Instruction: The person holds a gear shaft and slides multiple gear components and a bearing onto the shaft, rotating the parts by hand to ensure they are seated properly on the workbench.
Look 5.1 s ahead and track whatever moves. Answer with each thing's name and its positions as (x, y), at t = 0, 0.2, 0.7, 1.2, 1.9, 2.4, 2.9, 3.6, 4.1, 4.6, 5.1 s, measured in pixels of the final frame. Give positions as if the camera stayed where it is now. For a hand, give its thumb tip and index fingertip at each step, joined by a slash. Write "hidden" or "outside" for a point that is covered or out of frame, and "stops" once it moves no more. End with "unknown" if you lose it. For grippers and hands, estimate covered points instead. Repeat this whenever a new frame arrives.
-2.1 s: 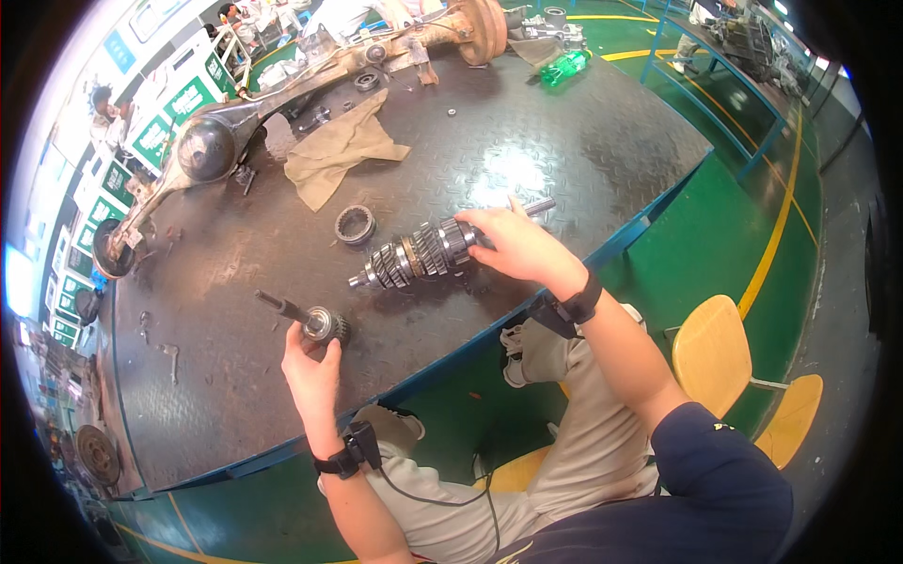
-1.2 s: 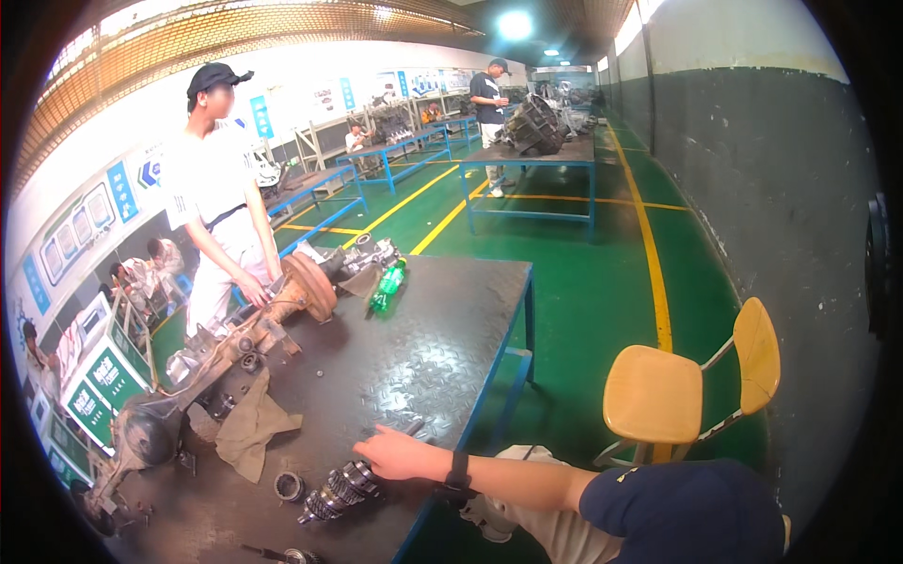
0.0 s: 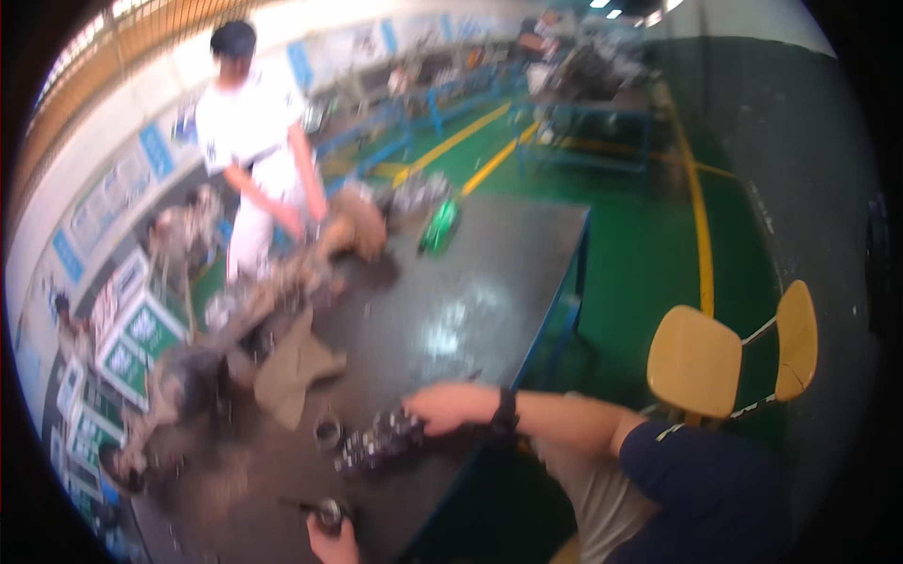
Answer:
long gear shaft: (387, 437) (395, 418) (393, 429) stops
ball bearing: hidden (435, 394) (455, 383) (427, 400) (441, 387) (443, 393) (446, 386) (450, 377) (424, 392) (434, 388) (445, 374)
small dark gear: hidden (423, 402) (412, 417) (414, 410) (410, 413) (410, 413) (410, 411) (412, 406) (413, 403) (421, 394) (433, 377)
right hand: (424, 426)/(414, 414) (438, 411)/(423, 391) (462, 394)/(447, 374) (429, 409)/(402, 384) (449, 399)/(441, 385) (450, 400)/(420, 377) (426, 420)/(408, 399) (460, 386)/(441, 371) (432, 403)/(403, 384) (439, 408)/(406, 383) (453, 387)/(422, 366)

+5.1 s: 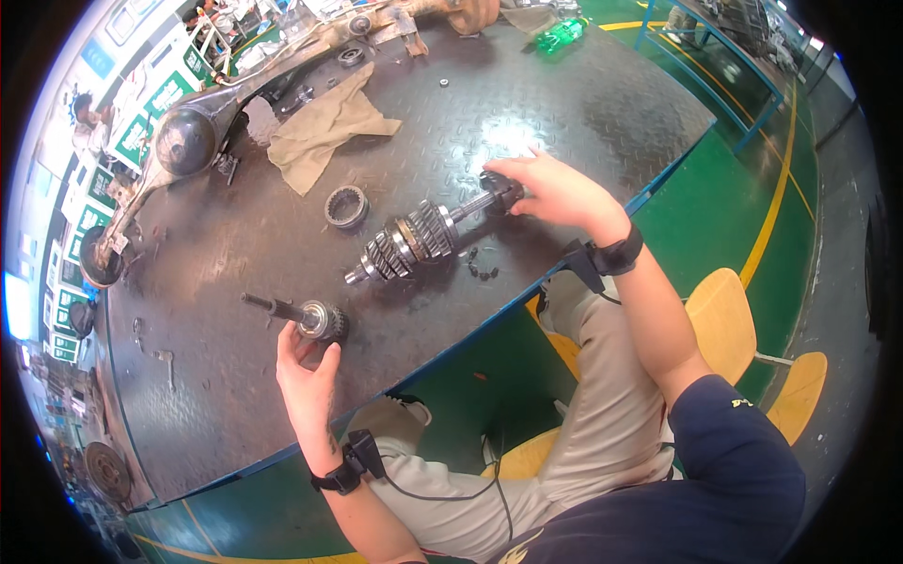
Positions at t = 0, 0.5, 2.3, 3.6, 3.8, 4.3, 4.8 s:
ball bearing: (511, 192) (483, 203) (512, 173) (491, 184) (521, 169) (477, 206) (495, 189)
small dark gear: (495, 190) (464, 208) (450, 218) (450, 218) (450, 218) (458, 214) (459, 211)
right hand: (513, 212)/(486, 172) (487, 214)/(455, 180) (519, 191)/(503, 165) (501, 198)/(486, 172) (521, 177)/(507, 154) (493, 214)/(458, 184) (499, 198)/(486, 179)

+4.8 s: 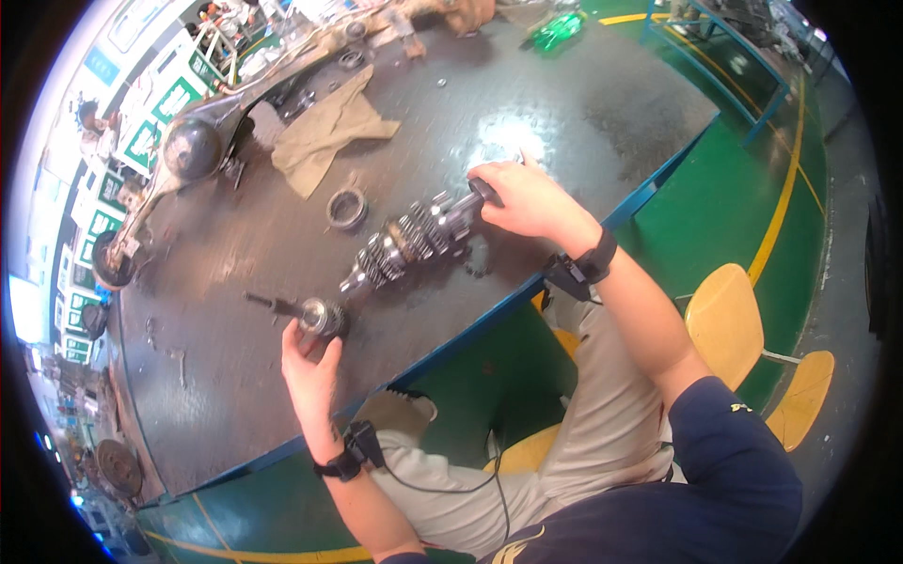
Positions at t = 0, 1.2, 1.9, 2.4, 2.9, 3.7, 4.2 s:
ball bearing: (484, 193) (471, 205) (473, 203) (479, 210) (457, 221) (458, 220) hidden
left hand: (333, 343)/(294, 320) (332, 336)/(295, 317) (329, 330)/(296, 314) (329, 327)/(304, 319) (324, 321)/(292, 309) (340, 339)/(291, 326) (389, 303)/(350, 256)
right hand: (488, 202)/(475, 183) (478, 213)/(465, 191) (478, 212)/(453, 188) (486, 226)/(449, 181) (460, 247)/(425, 205) (465, 244)/(426, 201) (458, 236)/(420, 202)

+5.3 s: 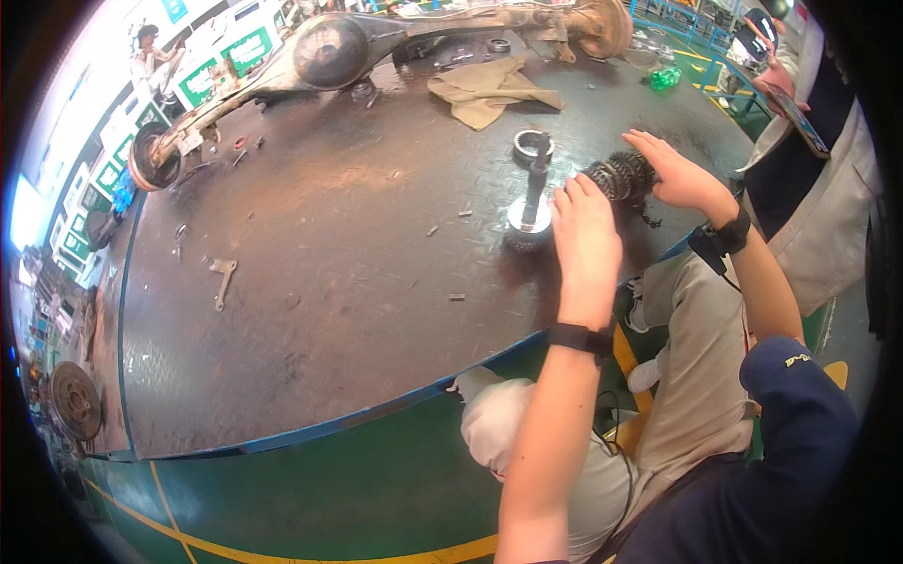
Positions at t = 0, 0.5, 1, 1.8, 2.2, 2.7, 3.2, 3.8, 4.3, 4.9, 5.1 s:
left hand: (586, 213)/(579, 185) (583, 228)/(564, 180) (581, 212)/(566, 165) (585, 221)/(570, 176) (584, 223)/(571, 176) (588, 224)/(574, 179) (598, 213)/(581, 171) (588, 214)/(575, 175) (599, 217)/(583, 178) (607, 209)/(592, 170) (606, 208)/(588, 171)
right hand: (659, 185)/(624, 136) (643, 197)/(617, 145) (666, 202)/(641, 163) (641, 199)/(624, 162) (644, 197)/(627, 162) (645, 197)/(629, 164) (636, 197)/(625, 167) (639, 198)/(625, 167) (635, 196)/(628, 166) (632, 199)/(614, 160) (631, 200)/(611, 162)

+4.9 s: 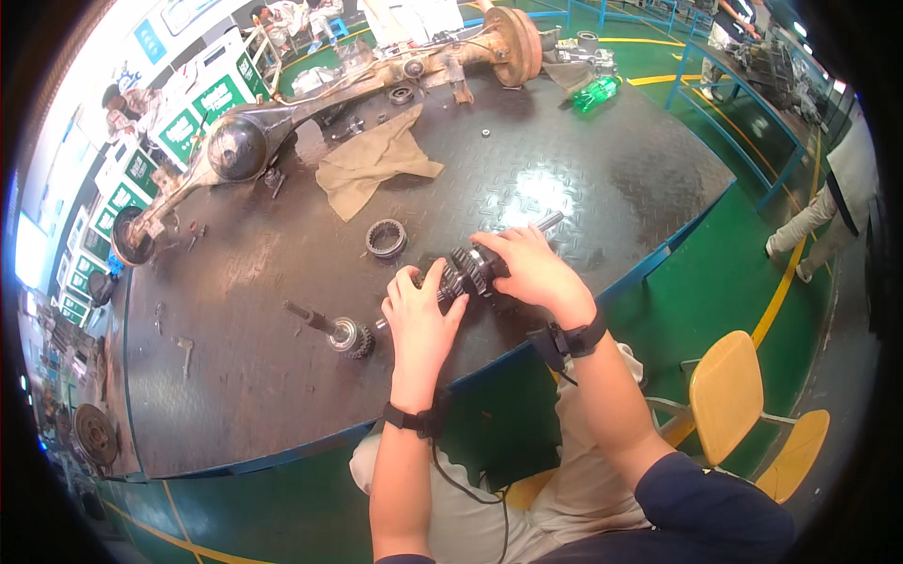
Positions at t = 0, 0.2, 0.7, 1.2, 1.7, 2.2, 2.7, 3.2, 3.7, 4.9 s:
long gear shaft: (464, 274) (460, 276) (459, 276) (458, 274) (455, 278) (453, 277) (452, 275) (451, 280) (444, 264) (456, 289)
left hand: (460, 300)/(438, 263) (458, 299)/(435, 264) (456, 303)/(442, 260) (457, 300)/(434, 260) (444, 304)/(424, 266) (444, 300)/(421, 264) (440, 304)/(416, 266) (416, 330)/(387, 284) (418, 335)/(390, 291) (422, 335)/(400, 281)
right hand: (500, 280)/(476, 241) (496, 283)/(471, 244) (490, 287)/(465, 247) (486, 285)/(465, 249) (482, 286)/(460, 250) (482, 284)/(457, 251) (483, 278)/(452, 245) (506, 276)/(481, 236) (508, 275)/(499, 252) (521, 278)/(502, 249)

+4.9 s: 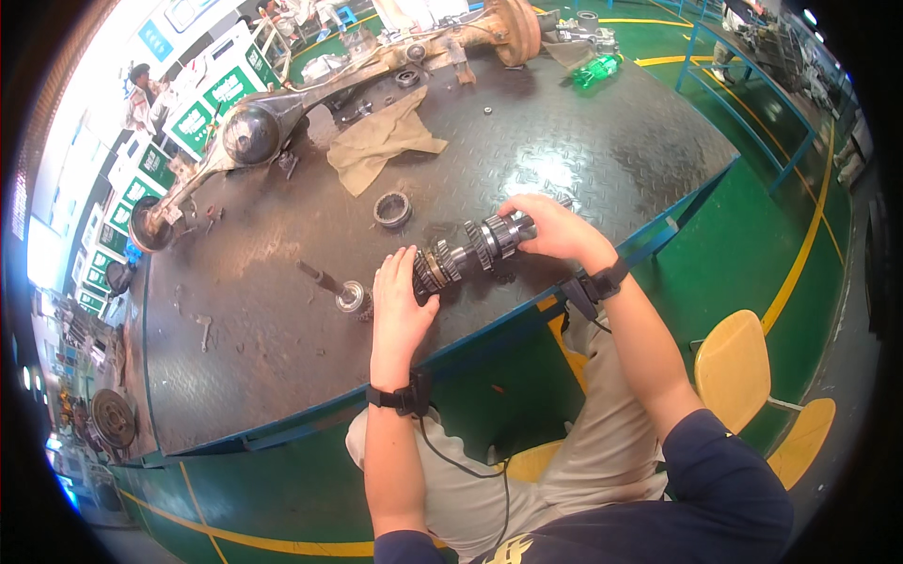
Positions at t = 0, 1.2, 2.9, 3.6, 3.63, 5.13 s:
ball bearing: (523, 226) (568, 200) (596, 189) stops
small dark gear: (502, 234) (499, 235) (499, 241) (560, 193) (563, 190) (575, 185)
right hand: (524, 243)/(505, 215) (574, 220)/(556, 186) (509, 256)/(485, 217) (565, 218)/(547, 176) (567, 217)/(552, 173) (579, 198)/(578, 164)

